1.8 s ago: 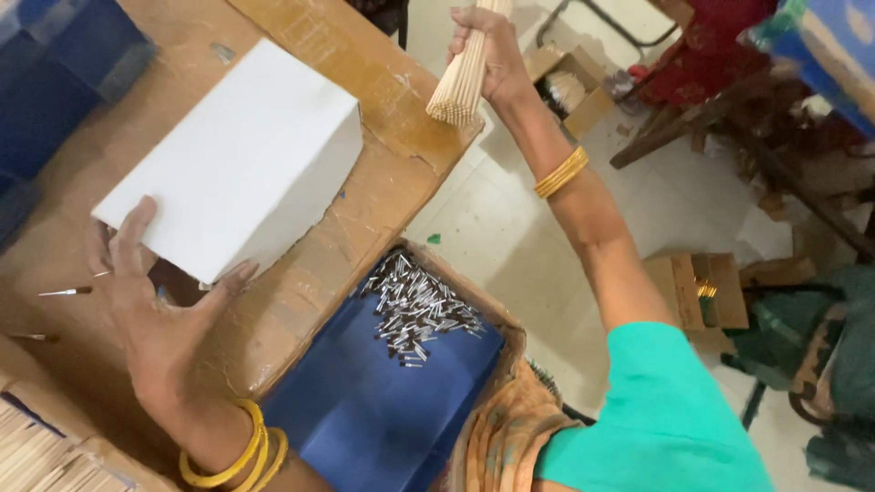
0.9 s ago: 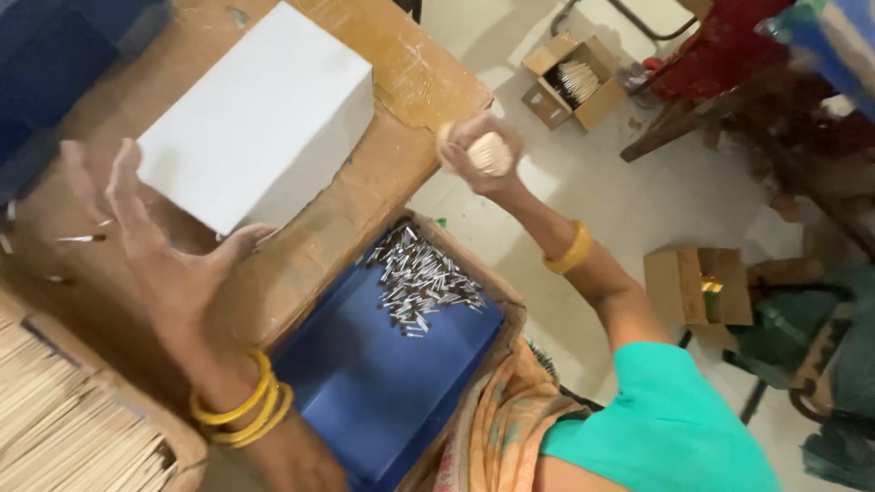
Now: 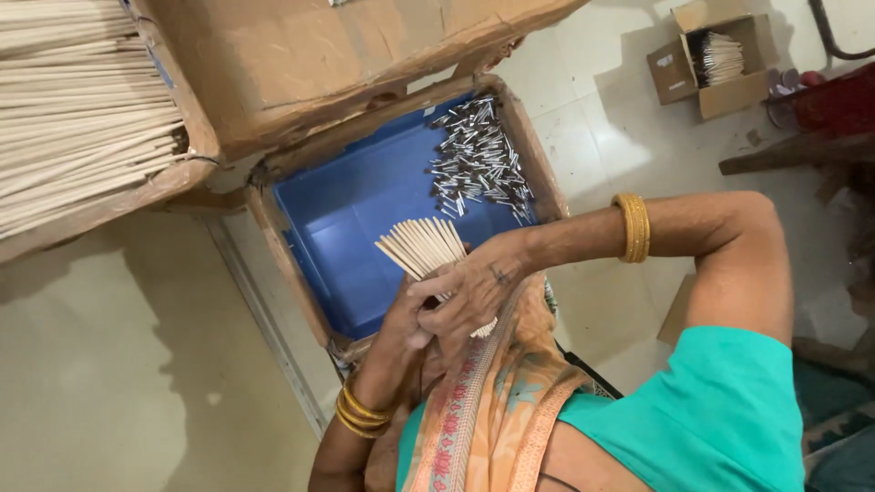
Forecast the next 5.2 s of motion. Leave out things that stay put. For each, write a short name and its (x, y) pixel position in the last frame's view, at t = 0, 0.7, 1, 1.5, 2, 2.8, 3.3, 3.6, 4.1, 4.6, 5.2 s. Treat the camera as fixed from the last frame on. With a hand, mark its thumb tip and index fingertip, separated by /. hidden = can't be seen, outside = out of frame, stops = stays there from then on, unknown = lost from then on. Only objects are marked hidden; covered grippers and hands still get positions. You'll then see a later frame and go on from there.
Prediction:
bundle of wooden brush handles: (437, 267) (395, 263) (432, 271) (446, 307) (438, 318) (389, 261) (379, 266) (383, 267) (381, 275) (392, 274) (374, 294)
thin wooden paintbrush: hidden hidden hidden hidden hidden hidden hidden hidden (425, 246) (437, 248) (376, 251)
left hand: (435, 267)/(455, 248) (427, 247)/(402, 227) (467, 280)/(456, 256) (478, 351)/(482, 325) (486, 346)/(468, 306) (417, 267)/(401, 250) (409, 273)/(395, 256) (413, 274)/(398, 256) (413, 281)/(409, 273) (430, 282)/(421, 274) (404, 303)/(389, 293)
right hand: (449, 285)/(438, 293) (485, 223)/(444, 209) (451, 279)/(419, 255) (469, 339)/(428, 335) (463, 358)/(419, 346) (466, 192)/(460, 178) (440, 202)/(438, 196) (449, 212)/(450, 214) (450, 203)/(447, 207) (448, 218)/(451, 220) (442, 209)/(436, 196)

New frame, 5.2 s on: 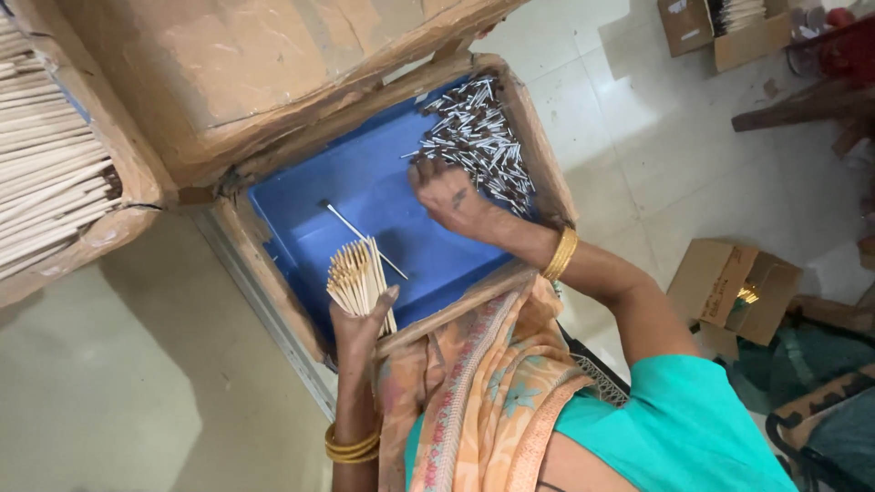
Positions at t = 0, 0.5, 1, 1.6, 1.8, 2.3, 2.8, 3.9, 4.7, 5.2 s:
bundle of wooden brush handles: (360, 282) (356, 276) (371, 273) (356, 287) (340, 276) (354, 269) (367, 269) (415, 295) (349, 273) (361, 275)
thin wooden paintbrush: hidden (395, 256) (425, 261) (338, 244) stops
thin wooden paintbrush: hidden hidden hidden hidden hidden (390, 244) (417, 256) (423, 250) (393, 250) (393, 250)
thin wooden paintbrush: hidden hidden hidden hidden hidden hidden hidden hidden (386, 252) (409, 260)
left hand: (392, 289)/(376, 279) (394, 280)/(388, 267) (410, 277)/(403, 270) (388, 291)/(375, 286) (376, 278)/(357, 269) (393, 269)/(381, 255) (410, 272)/(405, 261) (424, 290)/(405, 268) (387, 277)/(372, 262) (404, 278)/(399, 270)
right hand: (430, 186)/(423, 172) (419, 188)/(419, 192) (432, 206)/(433, 208) (402, 181)/(400, 156) (395, 158)/(399, 150) (418, 185)/(415, 189) (431, 207)/(431, 209) (429, 216)/(433, 220) (418, 191)/(417, 192) (426, 206)/(425, 209)

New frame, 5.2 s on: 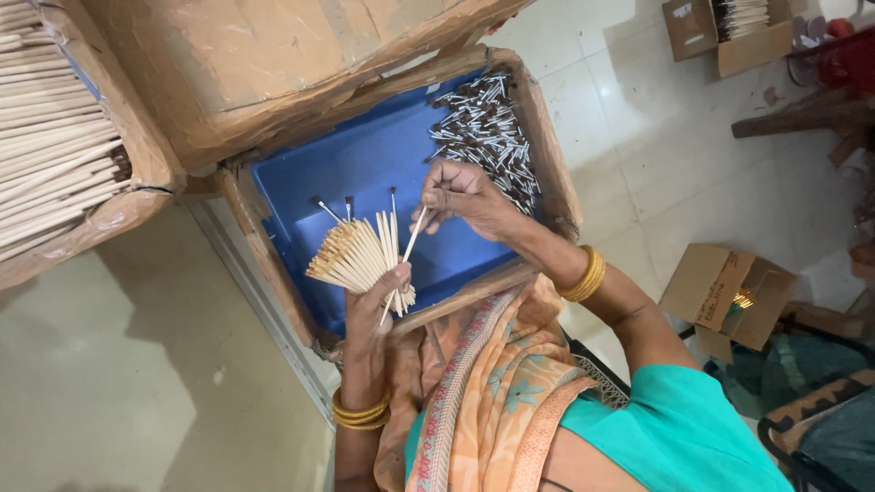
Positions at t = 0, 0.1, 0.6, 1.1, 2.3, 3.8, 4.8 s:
bundle of wooden brush handles: (358, 262) (362, 257) (361, 269) (354, 265) (354, 265) (405, 278) (368, 257)
thin wooden paintbrush: (409, 249) (409, 249) (388, 235) stops
thin wooden paintbrush: hidden hidden hidden (403, 241) (432, 247) stops
thin wooden paintbrush: hidden hidden hidden hidden hidden (418, 228) (376, 231)
left hand: (403, 267)/(397, 259) (406, 265)/(400, 257) (389, 278)/(377, 271) (396, 266)/(388, 255) (390, 267)/(375, 255) (412, 274)/(395, 256) (408, 263)/(403, 255)
right hand: (428, 194)/(428, 198) (426, 200)/(430, 203) (442, 160)/(433, 147) (427, 178)/(426, 179) (427, 140)/(432, 131) (426, 202)/(426, 203) (440, 180)/(438, 185)

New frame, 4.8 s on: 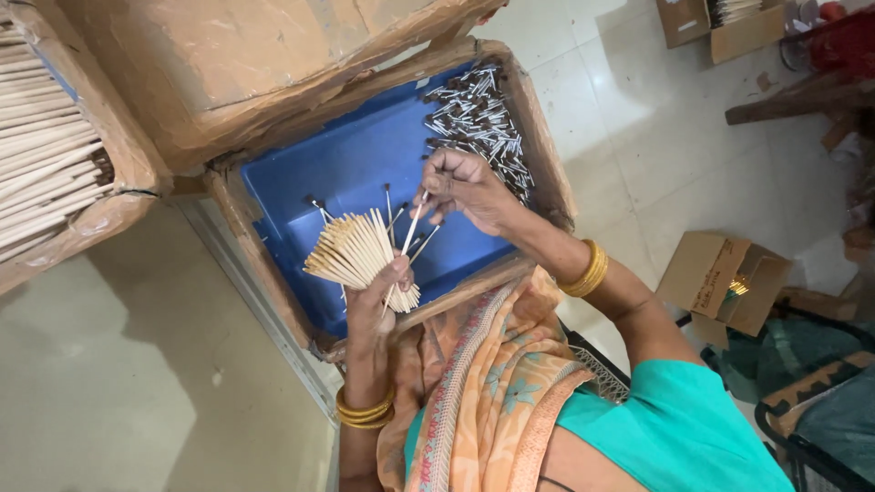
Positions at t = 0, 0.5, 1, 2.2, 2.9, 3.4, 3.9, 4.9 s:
bundle of wooden brush handles: (360, 258) (400, 277) (346, 262) (371, 264) (353, 259) (346, 256) (372, 255) (393, 269)
thin wooden paintbrush: (361, 235) (336, 237) stops
left hand: (400, 263)/(395, 255) (406, 276)/(394, 263) (384, 266)/(370, 259) (398, 270)/(382, 256) (389, 263)/(373, 251) (382, 259)/(363, 245) (409, 263)/(405, 252) (404, 271)/(383, 255)
right hand: (430, 179)/(429, 184) (426, 201)/(422, 202) (418, 129)/(418, 115) (450, 155)/(446, 140) (438, 128)/(430, 115) (414, 132)/(413, 117) (437, 182)/(437, 185) (407, 185)/(404, 176)

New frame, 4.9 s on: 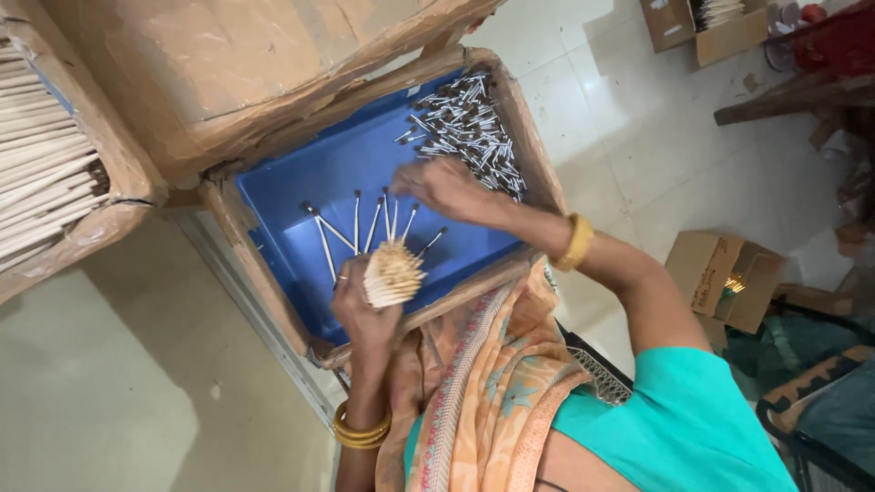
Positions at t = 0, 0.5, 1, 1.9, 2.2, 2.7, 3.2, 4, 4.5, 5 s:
bundle of wooden brush handles: (391, 275) (342, 268) (355, 265) (345, 270) (354, 269) (404, 286) (350, 278) (386, 277) (350, 280) (349, 270)
left hand: (402, 276)/(382, 261) (381, 270)/(369, 256) (396, 266)/(388, 256) (384, 271)/(375, 260) (391, 271)/(386, 263) (408, 281)/(388, 268) (388, 276)/(372, 267) (407, 275)/(395, 264) (380, 279)/(367, 274) (385, 272)/(382, 261)
right hand: (404, 191)/(401, 183) (394, 159)/(396, 156) (413, 196)/(414, 201) (400, 182)/(399, 185) (419, 190)/(417, 193) (408, 198)/(410, 201) (423, 148)/(416, 139) (412, 208)/(418, 210) (415, 148)/(408, 134) (412, 189)/(411, 191)

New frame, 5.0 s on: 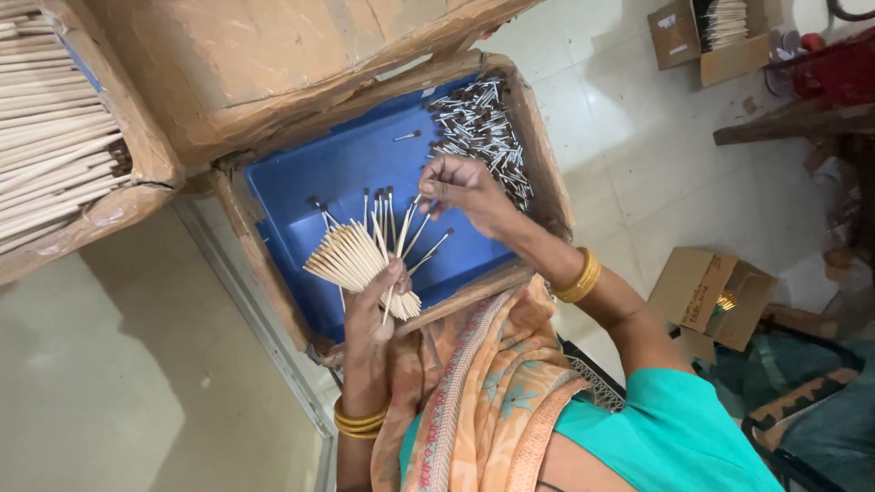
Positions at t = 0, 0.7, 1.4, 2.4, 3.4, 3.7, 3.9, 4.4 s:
bundle of wooden brush handles: (358, 264) (387, 274) (351, 268) (407, 282) (350, 265) (355, 264) (353, 266) (353, 271)
thin wooden paintbrush: hidden hidden (393, 250) (415, 240) hidden hidden hidden hidden
left hand: (395, 268)/(391, 257) (400, 276)/(386, 261) (388, 272)/(383, 261) (411, 286)/(395, 264) (386, 271)/(384, 261) (392, 270)/(389, 260) stops
right hand: (427, 186)/(424, 188) (411, 194)/(412, 194) (416, 189)/(412, 192) (426, 219)/(428, 220) (411, 191)/(408, 196) (412, 211)/(414, 215) (420, 199)/(419, 201) (422, 194)/(424, 200)

